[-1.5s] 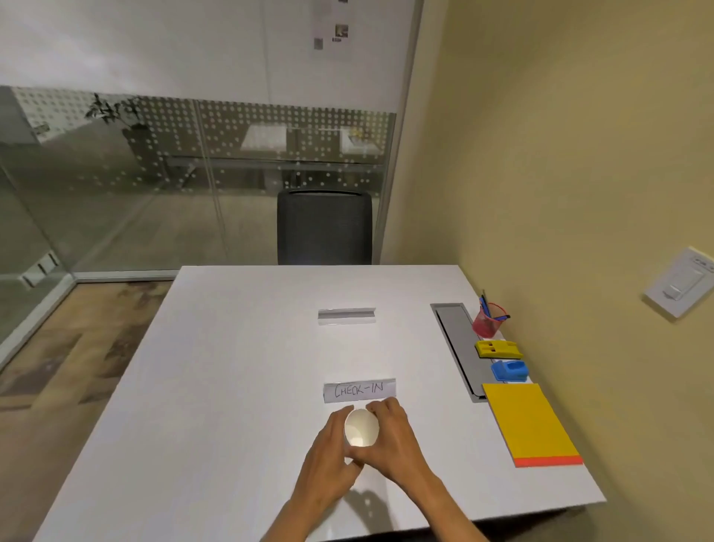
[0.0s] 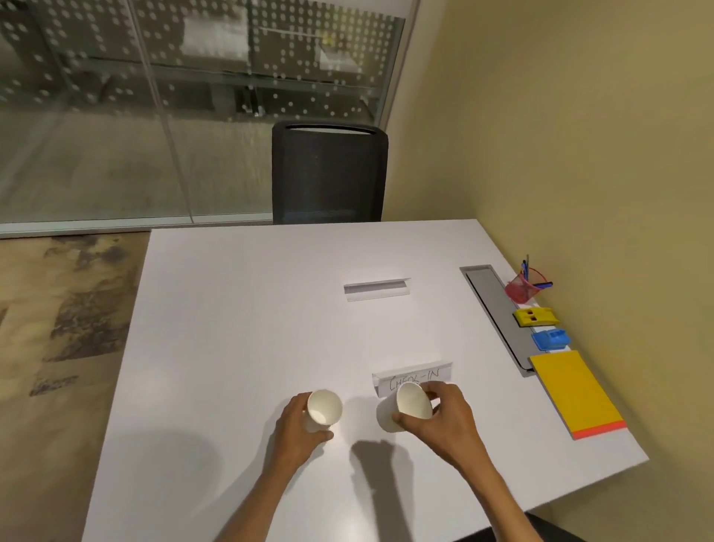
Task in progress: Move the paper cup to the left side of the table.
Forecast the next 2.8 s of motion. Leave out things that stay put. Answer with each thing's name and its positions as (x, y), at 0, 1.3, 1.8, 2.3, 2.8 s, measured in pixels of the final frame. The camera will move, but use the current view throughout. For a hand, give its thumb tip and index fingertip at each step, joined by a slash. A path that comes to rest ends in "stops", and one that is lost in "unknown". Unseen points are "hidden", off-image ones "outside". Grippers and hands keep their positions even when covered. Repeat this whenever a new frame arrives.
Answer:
white paper cup: (412, 403) (438, 338) (435, 282) (427, 279) (429, 282)
white paper cup: (322, 410) (332, 390) stops
left hand: (336, 441)/(321, 401) (325, 423)/(296, 382) (325, 424)/(296, 387) (308, 394)/(293, 387) (324, 420)/(292, 384)
right hand: (395, 421)/(419, 391) (423, 349)/(445, 328) (423, 288)/(443, 284) (417, 283)/(437, 282) (420, 282)/(448, 274)

